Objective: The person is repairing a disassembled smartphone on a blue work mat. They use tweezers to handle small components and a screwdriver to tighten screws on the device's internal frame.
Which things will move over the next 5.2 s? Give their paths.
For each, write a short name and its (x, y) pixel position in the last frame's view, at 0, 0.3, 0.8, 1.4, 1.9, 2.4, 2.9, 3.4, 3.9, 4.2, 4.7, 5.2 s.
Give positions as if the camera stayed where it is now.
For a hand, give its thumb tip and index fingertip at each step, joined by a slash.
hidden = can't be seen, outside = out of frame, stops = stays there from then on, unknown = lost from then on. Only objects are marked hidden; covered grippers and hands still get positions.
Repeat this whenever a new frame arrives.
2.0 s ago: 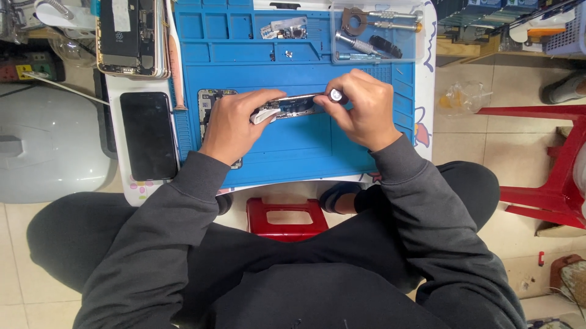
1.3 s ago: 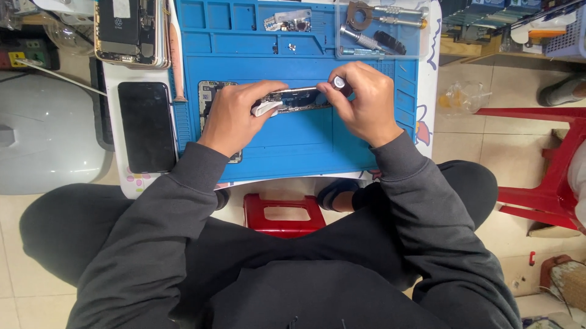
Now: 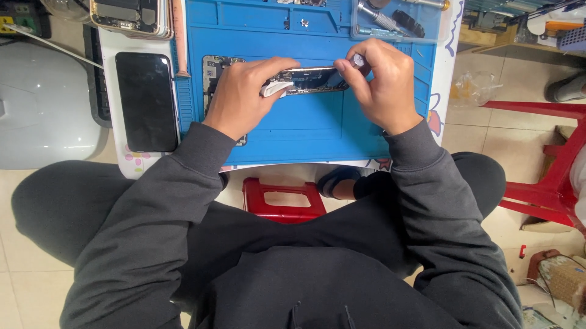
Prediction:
silver precision screwdriver: (357, 62) (357, 62) (358, 62) (342, 67) hidden hidden hidden hidden hidden hidden hidden (354, 83)
right hand: (340, 59)/(353, 66) (341, 58)/(352, 65) (340, 58)/(352, 65) (325, 63)/(345, 67) (334, 53)/(336, 51) (337, 59)/(333, 47) (346, 61)/(332, 52) (332, 67)/(328, 58) (343, 64)/(329, 57) (342, 64)/(331, 56) (344, 63)/(331, 58) (373, 60)/(359, 53)

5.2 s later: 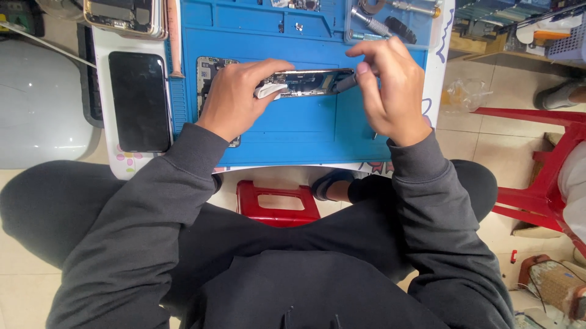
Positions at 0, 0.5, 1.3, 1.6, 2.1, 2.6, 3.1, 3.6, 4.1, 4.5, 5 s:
silver precision screwdriver: (348, 82) (415, 65) (401, 15) (405, 21) stops
curved metal tweezers: (375, 133) (375, 133) (375, 133) (375, 133) (375, 123) (378, 115) (358, 116) (359, 114) (360, 115) (361, 114) (410, 103)
right hand: (367, 61)/(353, 54) (431, 50)/(422, 49) (420, 26)/(414, 20) (396, 82)/(399, 75) (387, 117)/(378, 104) (354, 111)/(354, 107) (336, 111)/(337, 109) (336, 108)/(336, 108) (336, 108)/(336, 107) (338, 109)/(337, 107) (390, 91)/(389, 91)

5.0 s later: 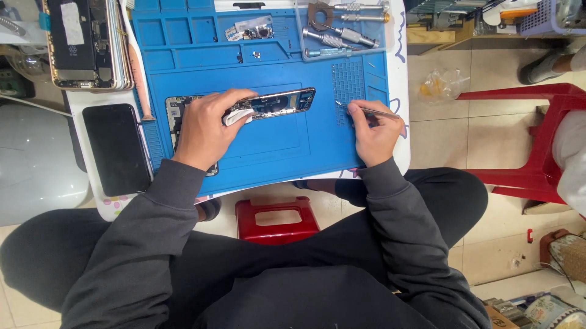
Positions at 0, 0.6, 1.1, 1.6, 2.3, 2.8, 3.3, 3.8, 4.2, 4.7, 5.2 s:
opened smartphone frame: (270, 104) (271, 104) (271, 104) (271, 108) (271, 100) (271, 100) (271, 103) (273, 104) (270, 112) (271, 104) (273, 117)
curved metal tweezers: (368, 111) (367, 106) (379, 117) (364, 122) (361, 121) (375, 99) (369, 98) (369, 98) (364, 108) (364, 107) (371, 109)
left hand: (249, 112)/(256, 93) (249, 112)/(257, 94) (249, 112)/(255, 95) (247, 113)/(257, 101) (251, 109)/(249, 85) (252, 111)/(252, 88) (247, 114)/(254, 101) (250, 113)/(257, 98) (248, 116)/(257, 98) (251, 116)/(258, 97) (251, 131)/(258, 113)
right hand: (353, 101)/(352, 100) (351, 97)/(350, 96) (365, 101)/(362, 100) (362, 112)/(358, 114) (348, 121)/(348, 110) (369, 103)/(381, 86) (367, 103)/(373, 99) (364, 107)/(372, 97) (359, 113)/(371, 106) (365, 121)/(379, 102) (388, 66)/(389, 68)

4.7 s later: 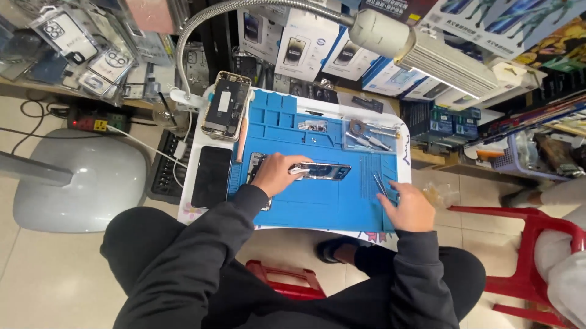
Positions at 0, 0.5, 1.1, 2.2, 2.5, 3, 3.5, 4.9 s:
silver precision screwdriver: (377, 143) (377, 143) (377, 143) (406, 140) (397, 145) (360, 165) (350, 165) (349, 163)
left hand: (304, 176)/(313, 164) (305, 184)/(315, 172) (315, 180)/(321, 168) (308, 174)/(314, 159) stops
right hand: (383, 196)/(393, 185) (403, 158)/(404, 159) (397, 136)/(393, 133) (400, 138)/(400, 134) (403, 138)/(400, 143) (362, 157)/(362, 161) (342, 163)/(351, 163) (343, 161)/(349, 161)

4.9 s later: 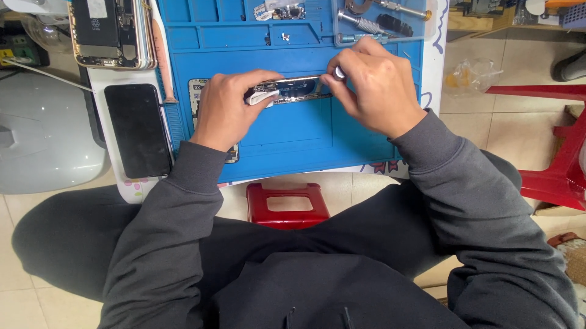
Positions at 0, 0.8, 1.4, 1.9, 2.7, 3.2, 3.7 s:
silver precision screwdriver: (338, 73) (329, 77) (327, 83) (321, 82) (325, 83) stops
right hand: (327, 73)/(337, 72) (337, 72)/(323, 59) (336, 76)/(327, 71) (327, 73)/(328, 72) (335, 72)/(329, 70) stops

